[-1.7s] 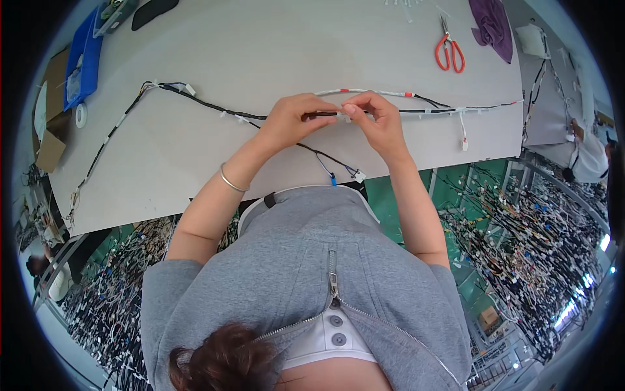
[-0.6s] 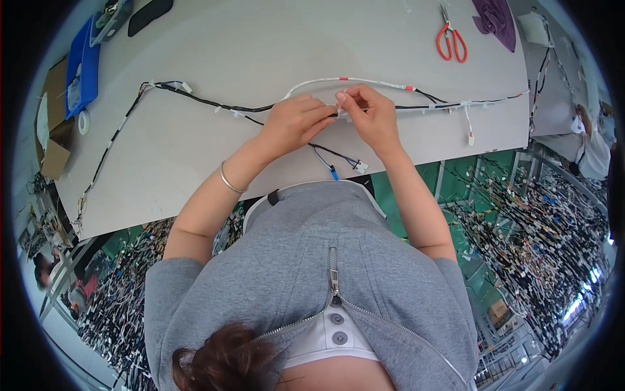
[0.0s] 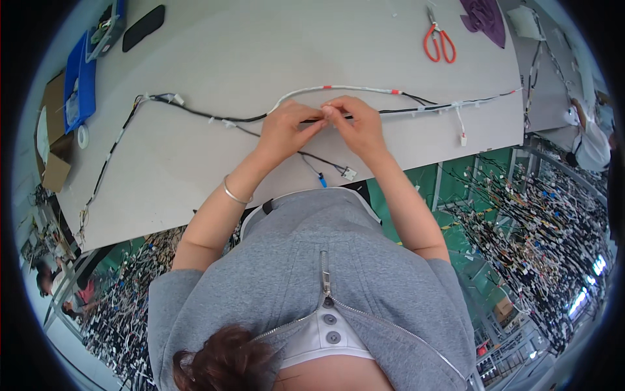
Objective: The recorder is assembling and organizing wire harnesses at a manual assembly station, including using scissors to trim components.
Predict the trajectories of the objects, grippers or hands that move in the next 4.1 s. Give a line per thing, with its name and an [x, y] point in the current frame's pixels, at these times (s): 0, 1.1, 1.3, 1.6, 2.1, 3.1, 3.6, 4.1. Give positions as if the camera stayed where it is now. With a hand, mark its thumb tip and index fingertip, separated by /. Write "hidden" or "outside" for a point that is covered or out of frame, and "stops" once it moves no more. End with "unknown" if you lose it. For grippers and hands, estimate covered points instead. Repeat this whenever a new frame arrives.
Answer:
black branched wire harness: [298, 118] [302, 124] [322, 125] stops
red-handled scissors: [437, 38] [434, 36] [427, 38] [445, 71] [406, 116] [399, 113] [409, 119] [398, 118]
left hand: [320, 126]/[321, 112] [320, 125]/[314, 111] [339, 138]/[339, 123] [350, 128]/[350, 119] stops
right hand: [325, 110]/[325, 106] [434, 36]/[437, 29] [425, 49]/[431, 34] [443, 80]/[430, 56] [411, 126]/[397, 109] [408, 117]/[394, 111] [419, 124]/[406, 111] [408, 119]/[394, 107]

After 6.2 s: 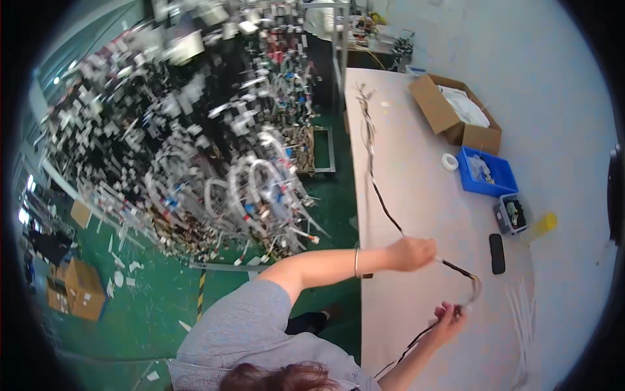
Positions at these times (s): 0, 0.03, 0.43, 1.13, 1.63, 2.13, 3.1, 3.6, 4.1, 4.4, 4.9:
black branched wire harness: [467, 276] [472, 280] outside [86, 57] [106, 45] [112, 40] [135, 17] hidden hidden hidden hidden
left hand: [429, 261]/[427, 255] [430, 269]/[427, 262] [135, 357]/[158, 366] [79, 111]/[85, 105] [103, 94]/[108, 88] [110, 72]/[106, 55] [136, 27]/[146, 15] [127, 34]/[133, 21] [199, 118]/[192, 97] [341, 304]/[356, 287] [362, 378]/[372, 376]
right hand: [450, 307]/[454, 302] [452, 314]/[457, 308] outside/[343, 377] [91, 69]/[99, 51] [107, 64]/[116, 45] [115, 50]/[123, 31] [126, 35]/[123, 28] [116, 42]/[119, 35] [133, 132]/[135, 123] outside unknown

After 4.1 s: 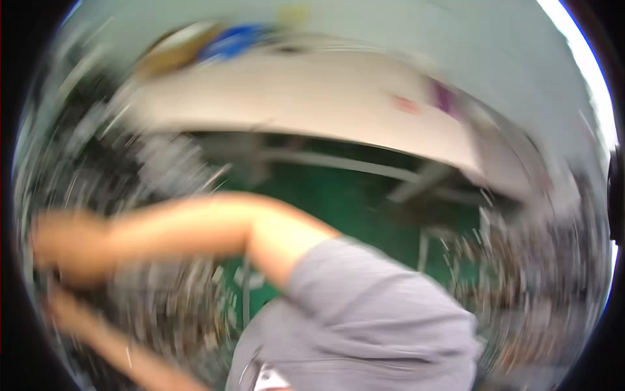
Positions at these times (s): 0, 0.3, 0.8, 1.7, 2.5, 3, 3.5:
black branched wire harness: hidden hidden [595, 219] [558, 168] [510, 243] [530, 260] [271, 0]
left hand: [83, 197]/[65, 197] [265, 116]/[255, 102] [348, 159]/[348, 152] [505, 192]/[509, 178] [459, 178]/[455, 190] [425, 168]/[428, 178] outside
right hand: [67, 271]/[59, 262] [419, 181]/[422, 169] [592, 214]/[590, 221] [575, 139]/[568, 137] [524, 250]/[514, 253] [553, 256]/[544, 260] unknown

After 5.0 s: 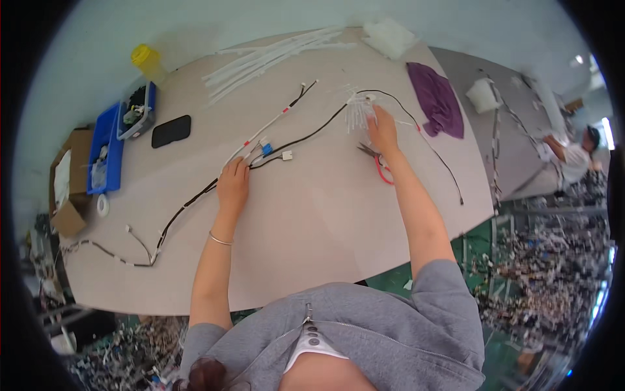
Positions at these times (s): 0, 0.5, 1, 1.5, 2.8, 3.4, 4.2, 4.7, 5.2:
black branched wire harness: [223, 176] [240, 210] [242, 211] [242, 211] [242, 211] [253, 224] [248, 215] [262, 210] [267, 207]
long translucent plastic strip: hidden [282, 61] [278, 65] [379, 212] [363, 206] [394, 204] [396, 199] [392, 200] [396, 204]
left hand: [247, 169]/[245, 164] [263, 210]/[266, 206] [220, 107]/[216, 102] [282, 237]/[283, 230] [350, 215]/[349, 206] [392, 205]/[392, 204] [393, 201]/[386, 205] [394, 203]/[390, 203] [392, 207]/[386, 207]
right hand: [371, 117]/[372, 107] [404, 168]/[407, 169] [418, 186]/[420, 187] [427, 194]/[408, 186] [408, 221]/[414, 216] [405, 213]/[407, 207] [399, 206]/[402, 200] [454, 186]/[447, 180] [462, 173]/[457, 174]

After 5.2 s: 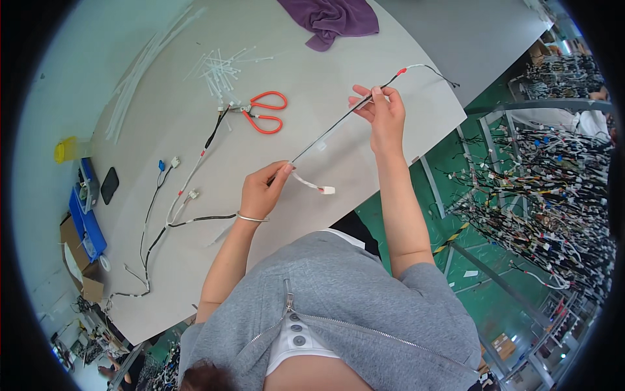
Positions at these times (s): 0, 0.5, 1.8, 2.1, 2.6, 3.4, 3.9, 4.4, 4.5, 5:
long translucent plastic strip: [293, 163] [287, 164] [286, 175] [286, 183] [287, 173] [286, 162] [286, 158] [289, 158] [288, 160] [283, 166]
small white cable tie: hidden hidden hidden hidden [222, 150] [296, 161] [307, 168] [292, 151] stops
left hand: [289, 168]/[289, 167] [285, 171]/[288, 170] [318, 145]/[317, 148] [288, 181]/[291, 175] [285, 178]/[289, 173] [282, 164]/[287, 156] [285, 161]/[292, 152] [288, 163]/[292, 152] [289, 163]/[293, 153] [287, 163]/[288, 148]
right hand: [376, 86]/[373, 90] [359, 88]/[346, 91] [343, 116]/[332, 122] [285, 126]/[284, 125] [231, 147]/[224, 145] [296, 168]/[305, 161] [303, 179]/[298, 158] [295, 152]/[299, 143] [293, 152]/[297, 142] [289, 147]/[289, 141]

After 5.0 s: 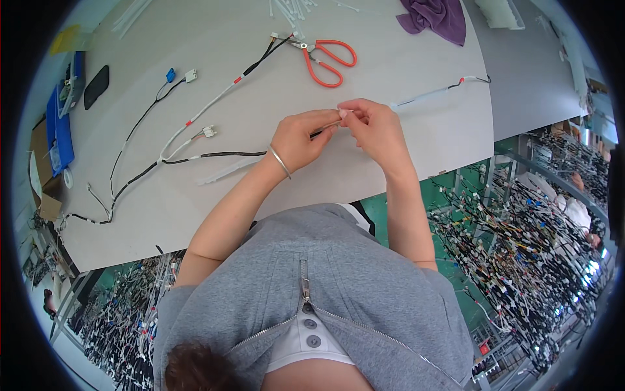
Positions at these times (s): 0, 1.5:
left hand: [333, 127]/[342, 111] [338, 135]/[339, 126]

